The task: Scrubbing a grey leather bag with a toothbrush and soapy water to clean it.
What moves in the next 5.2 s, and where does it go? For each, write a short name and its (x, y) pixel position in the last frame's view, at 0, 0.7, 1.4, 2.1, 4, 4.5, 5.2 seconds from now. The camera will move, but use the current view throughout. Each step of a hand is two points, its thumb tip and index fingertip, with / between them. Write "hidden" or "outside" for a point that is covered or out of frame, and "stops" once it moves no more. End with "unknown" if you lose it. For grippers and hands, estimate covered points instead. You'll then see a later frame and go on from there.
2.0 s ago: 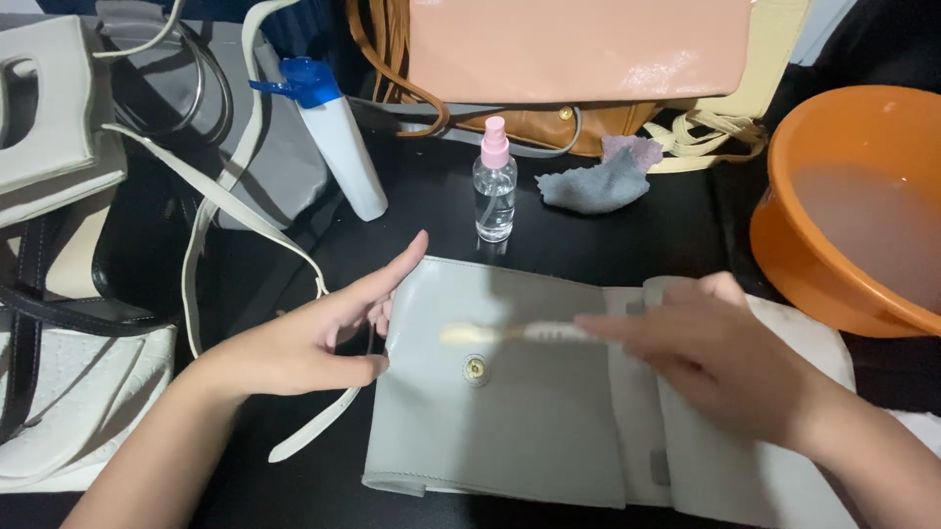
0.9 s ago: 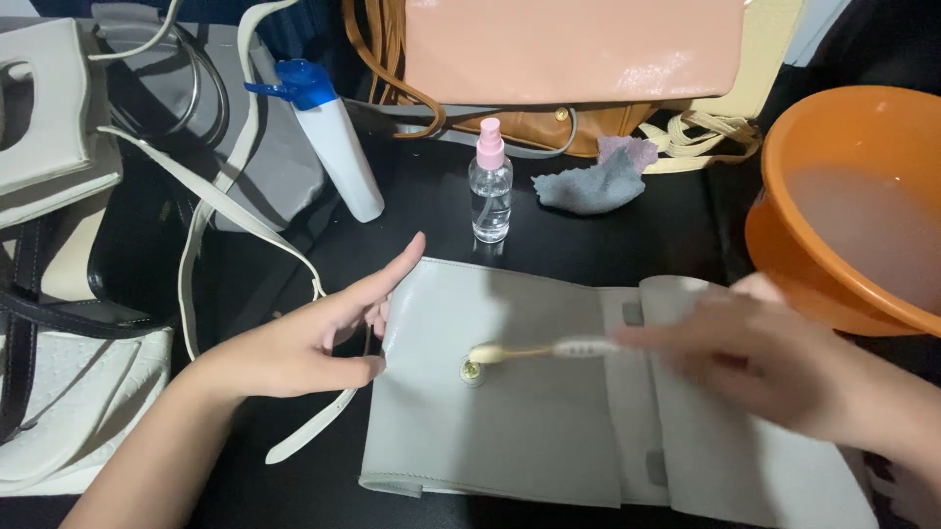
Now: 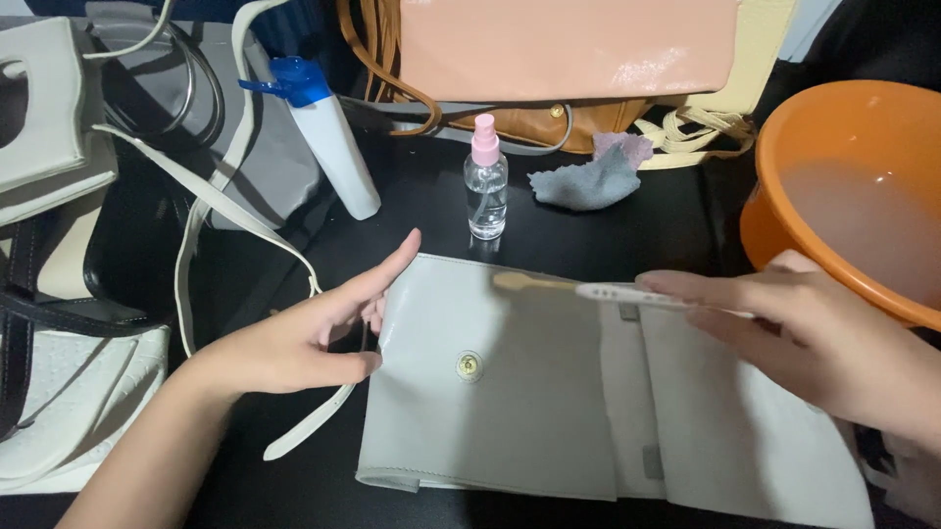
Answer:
toothbrush with white handle and yellow head: (597, 291) (607, 293) (616, 295) (620, 326) (594, 493) (626, 490) (650, 484)
grey leather flap bag with gold snap: (585, 391) (587, 393) (585, 391) (588, 393) (609, 429) stops
left hand: (380, 365)/(417, 239) (380, 366)/(417, 240) (381, 367)/(416, 240) (378, 368)/(418, 243) (393, 435)/(410, 369) stops
right hand: (692, 327)/(627, 294) (710, 327)/(643, 278) (719, 335)/(684, 341) (732, 357)/(668, 337) (615, 520)/outside outside/(641, 509) outside

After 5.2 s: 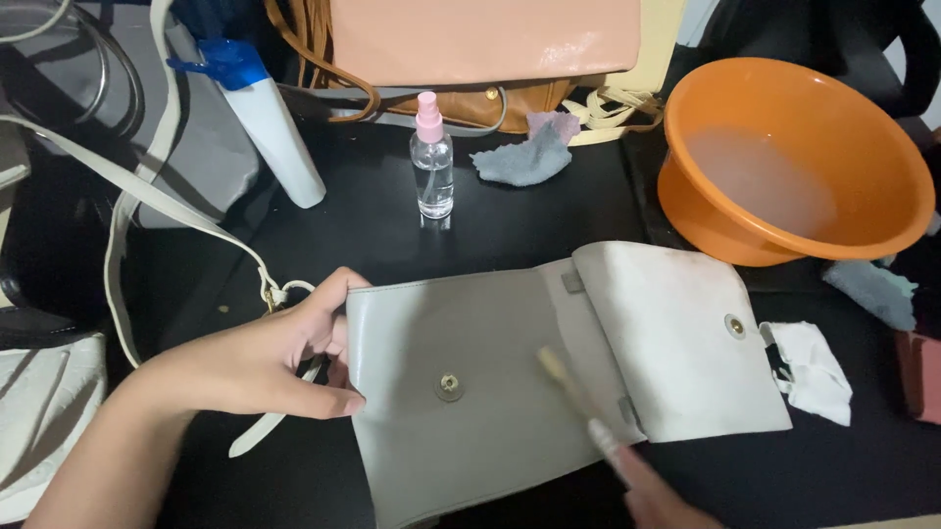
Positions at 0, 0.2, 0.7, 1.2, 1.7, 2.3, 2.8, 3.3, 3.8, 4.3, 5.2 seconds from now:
toothbrush with white handle and yellow head: (601, 433) (572, 437) (556, 408) (545, 428) (590, 389) (563, 370) (574, 344) (570, 339) (550, 339) (561, 342) (522, 372)
right hand: outside/(628, 515) (597, 479)/(603, 440) (586, 482)/(570, 432) (597, 462)/(598, 399) (597, 448)/(595, 386) (588, 435)/(585, 380) (594, 411)/(590, 359) (580, 405)/(581, 351) (568, 404)/(565, 351) (570, 413)/(573, 356) (539, 438)/(536, 385)

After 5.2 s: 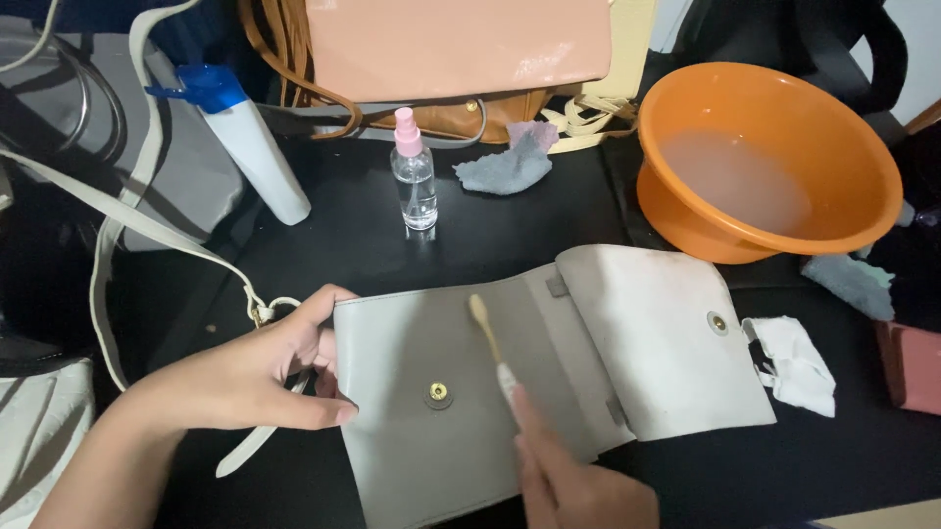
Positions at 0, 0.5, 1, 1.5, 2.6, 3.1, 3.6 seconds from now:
toothbrush with white handle and yellow head: (507, 379) (559, 374) (478, 408) (571, 382) (498, 437) (572, 435) (493, 462)
right hand: (527, 444)/(521, 391) (586, 437)/(577, 382) (520, 501)/(503, 424) (596, 469)/(576, 413) outside/(504, 454) (603, 502)/(593, 446) outside/(510, 475)

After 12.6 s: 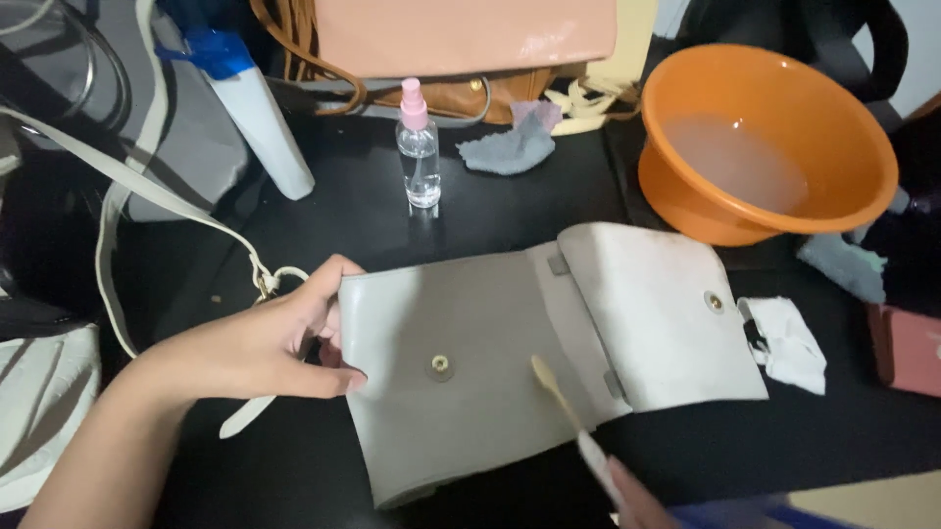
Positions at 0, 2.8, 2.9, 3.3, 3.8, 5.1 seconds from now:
toothbrush with white handle and yellow head: hidden hidden (618, 445) (591, 381) (461, 400) (585, 341)
left hand: (360, 384)/(364, 326) (350, 309)/(372, 316) (353, 306)/(378, 314) (350, 305)/(375, 315) (351, 302)/(373, 309) (354, 296)/(357, 322)

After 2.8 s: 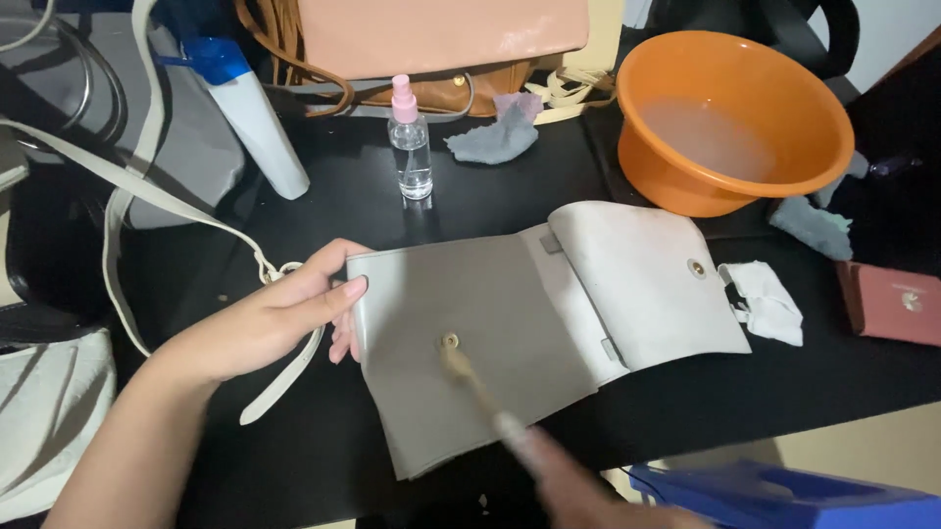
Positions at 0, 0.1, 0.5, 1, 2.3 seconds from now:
toothbrush with white handle and yellow head: hidden (614, 402) (586, 345) (468, 367) (579, 305)

